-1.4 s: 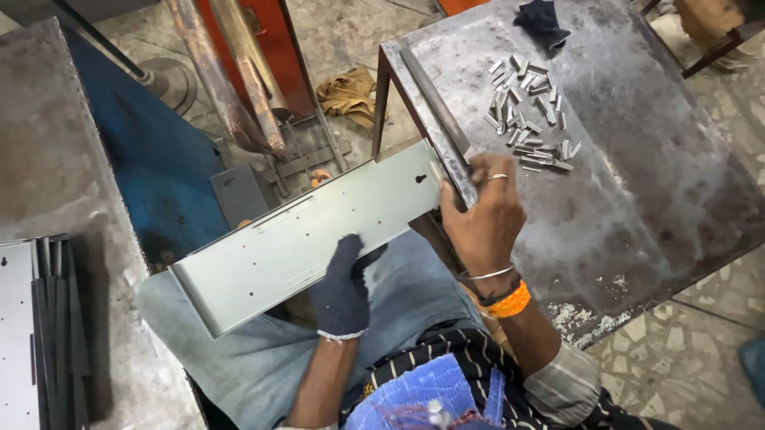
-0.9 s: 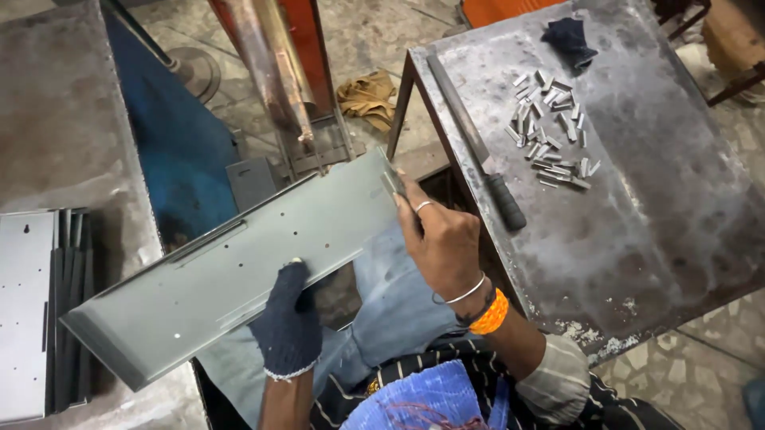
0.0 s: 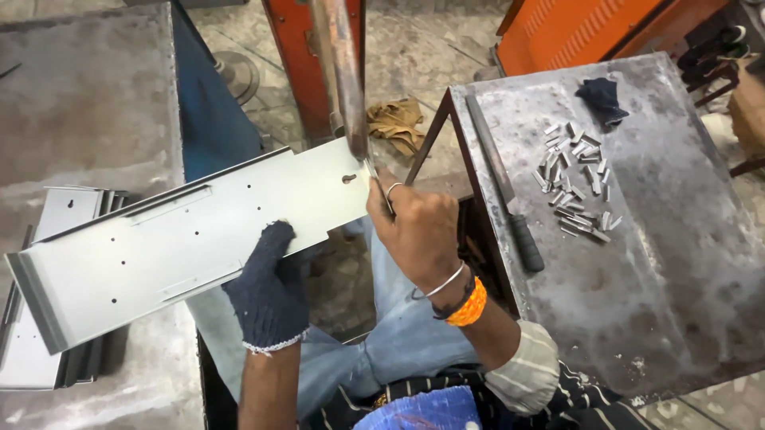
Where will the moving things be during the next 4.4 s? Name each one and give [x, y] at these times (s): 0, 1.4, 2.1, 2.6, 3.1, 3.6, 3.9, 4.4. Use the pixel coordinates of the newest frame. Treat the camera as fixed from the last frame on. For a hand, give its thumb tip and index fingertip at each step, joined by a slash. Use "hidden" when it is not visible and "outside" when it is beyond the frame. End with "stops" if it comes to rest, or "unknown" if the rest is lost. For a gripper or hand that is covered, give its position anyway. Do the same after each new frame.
grey sheet metal panel: [197, 242] [147, 206] outside outside outside outside stops
flat metal strip: [382, 193] hidden hidden [176, 316] [158, 353] [191, 368] [202, 361] [217, 340]
small metal clip: [371, 171] hidden [231, 271] hidden hidden hidden hidden hidden
left hand: [290, 255]/[287, 233] [276, 201]/[280, 190] [187, 358]/[165, 350] [207, 391]/[175, 383] [171, 421]/[165, 427] outside [101, 342]/[112, 337] [86, 320]/[96, 312]
right hand: [369, 188]/[385, 193] [371, 181]/[378, 176] [259, 292]/[260, 288] [224, 319]/[242, 314] [214, 342]/[225, 335] [237, 354]/[241, 348] [243, 349]/[247, 341] [254, 331]/[260, 327]

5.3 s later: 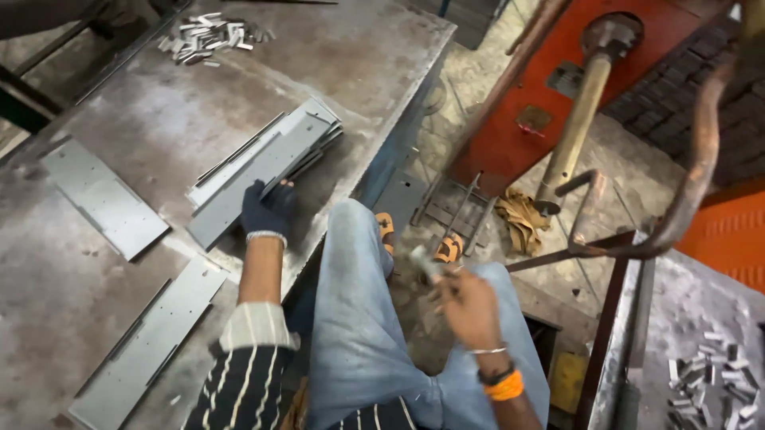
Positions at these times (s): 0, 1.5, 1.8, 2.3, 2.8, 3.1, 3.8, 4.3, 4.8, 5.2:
grey sheet metal panel: [259, 177] [700, 369] [704, 367] [676, 356] [684, 364] [674, 350] [679, 343] [672, 344] [665, 343] [715, 367]
flat metal strip: [424, 263] hidden hidden [690, 408] [690, 408] [690, 408] [690, 408] [690, 408] [686, 395] [710, 405]
left hand: [258, 180]/[272, 177] [549, 319]/[551, 318] [552, 317]/[551, 317] [544, 322]/[543, 319] [549, 326]/[547, 319] [522, 340]/[542, 325] [548, 314]/[550, 315] [546, 316]/[545, 316] [531, 329]/[539, 317] [584, 335]/[585, 331]
right hand: [435, 281]/[435, 281] [699, 371]/[724, 375] [696, 371]/[716, 375] [656, 408]/[665, 418] [672, 404]/[712, 345] [687, 382]/[690, 346] [761, 389]/outside [743, 394]/[745, 391] [659, 396]/[669, 401] [685, 402]/[695, 402]

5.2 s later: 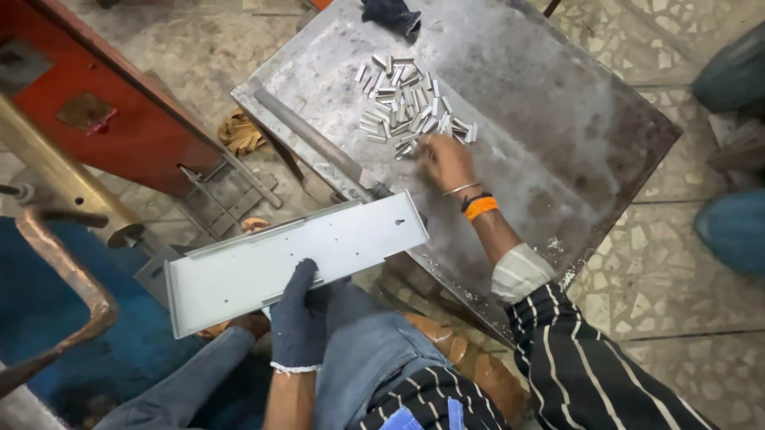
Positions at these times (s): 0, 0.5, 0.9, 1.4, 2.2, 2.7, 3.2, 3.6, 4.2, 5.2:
grey sheet metal panel: [296, 263] [309, 259] [286, 277] [183, 397] outside outside outside outside outside outside
flat metal strip: [412, 167] [428, 147] [410, 161] [267, 282] outside outside outside outside outside outside
small metal clip: hidden hidden hidden [292, 256] [122, 356] [113, 355] [98, 355] [115, 344] [137, 330] hidden
left hand: [307, 270]/[310, 257] [327, 287]/[324, 265] [316, 292]/[306, 273] [276, 361]/[271, 343] outside outside outside outside outside outside
right hand: [420, 163]/[421, 155] [444, 157]/[439, 152] [411, 170]/[417, 159] [308, 258]/[311, 249] [143, 371]/[128, 339] [125, 369]/[171, 365] [107, 376]/[132, 354] [100, 376]/[143, 368] [114, 406]/[141, 377] outside

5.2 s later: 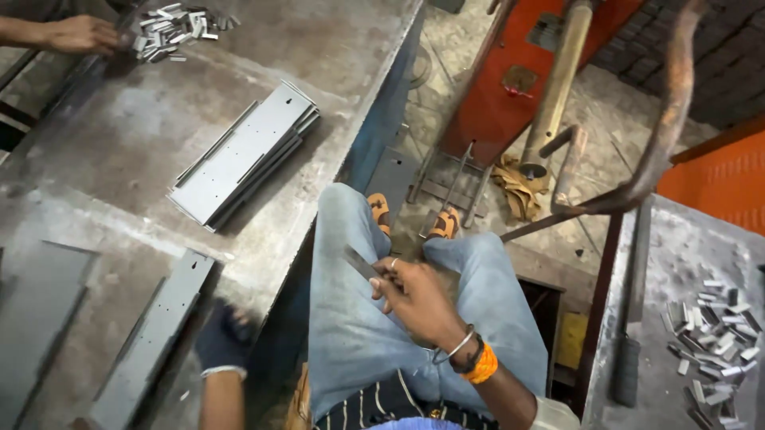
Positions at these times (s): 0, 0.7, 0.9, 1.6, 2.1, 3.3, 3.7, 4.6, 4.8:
grey sheet metal panel: [241, 152] [241, 167] [285, 187] [713, 314] [676, 299] [631, 297] [596, 276] [567, 241] [563, 228]
flat metal strip: [361, 263] [351, 244] [422, 234] [675, 366] [676, 329] [683, 327] [655, 297] [641, 261] [619, 258]
small metal clip: hidden hidden hidden hidden hidden hidden [646, 293] [639, 253] [616, 240]
left hand: [219, 300]/[228, 309] [254, 180]/[262, 178] [268, 210]/[275, 204] [498, 268]/[501, 264] [493, 263]/[487, 252] [489, 287]/[495, 269] [478, 290]/[490, 274] [471, 269]/[498, 253] [467, 254]/[496, 236]
right hand: [375, 282]/[373, 276] [361, 262]/[358, 260] [432, 249]/[429, 242] [676, 367]/[677, 371] [679, 341]/[681, 342] [682, 330]/[685, 333] [650, 304]/[657, 301] [627, 273]/[649, 254] [610, 255]/[615, 281]

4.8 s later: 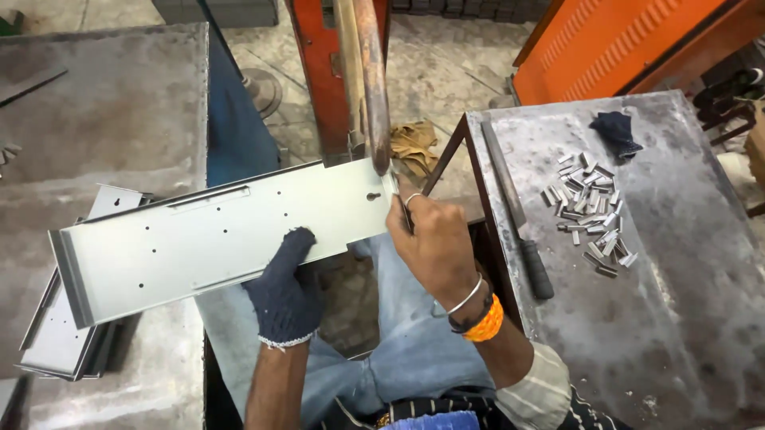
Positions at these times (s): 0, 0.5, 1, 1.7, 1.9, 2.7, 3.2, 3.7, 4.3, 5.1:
grey sheet metal panel: [227, 239] [224, 246] [219, 206] [210, 238] [145, 307] outside outside hidden hidden hidden
grey sheet metal panel: [74, 293] [74, 293] [74, 293] [74, 293] [74, 293] [74, 293] [74, 293] [74, 293] [37, 287] [47, 285]
flat metal strip: [400, 201] [397, 214] [397, 201] [380, 215] [318, 221] [215, 320] [180, 315] [191, 297] [191, 297] [209, 275]
small metal clip: [390, 188] [387, 200] [378, 193] [369, 185] hidden hidden hidden hidden hidden hidden
left hand: [299, 264]/[306, 236] [303, 263]/[305, 244] [284, 208]/[288, 200] [291, 261]/[289, 235] [246, 295]/[248, 271] [169, 334]/[181, 337] [130, 268]/[138, 269] [139, 263]/[135, 274] [137, 248]/[141, 262] [104, 282]/[121, 266]
right hand: [391, 203]/[410, 220] [383, 215]/[403, 228] [385, 198]/[398, 201] [370, 216]/[384, 221] [318, 245]/[332, 239] [222, 322]/[235, 317] [189, 319]/[195, 318] [198, 302]/[203, 302] [200, 302]/[205, 303] [219, 280]/[220, 279]

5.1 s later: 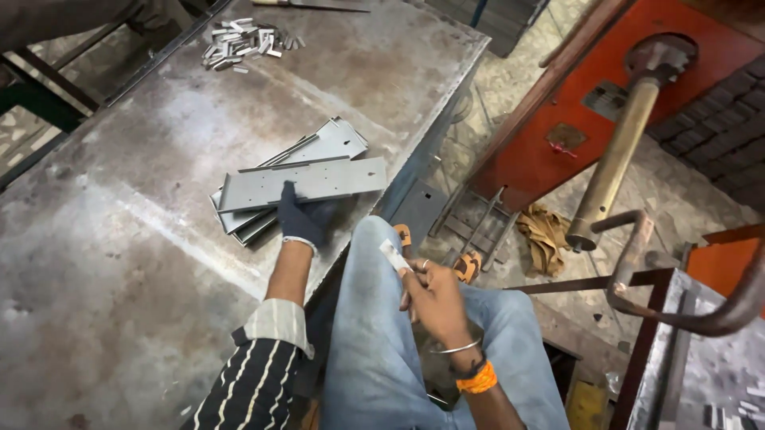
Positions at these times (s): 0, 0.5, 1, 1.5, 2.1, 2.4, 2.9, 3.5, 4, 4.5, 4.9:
grey sheet metal panel: [304, 183] [379, 230] [621, 340] [631, 368] [625, 358] [635, 359] [656, 351] [652, 350] [599, 324] [649, 300] [634, 286]
flat metal strip: [396, 258] [545, 305] outside outside outside [736, 414] outside outside outside [740, 364] [695, 337]
left hand: [296, 186]/[312, 181] [365, 236]/[373, 231] [542, 321]/[546, 321] [551, 342]/[553, 344] [544, 339]/[548, 341] [553, 333]/[558, 338] [567, 343]/[574, 340] [557, 365]/[572, 350] [517, 352]/[536, 339] [545, 319]/[577, 307] [539, 306]/[568, 289]
right hand: [403, 271]/[397, 266] [558, 320]/[548, 320] outside outside outside outside/[755, 428] outside outside outside [728, 354]/[761, 333] [687, 327]/[691, 350]

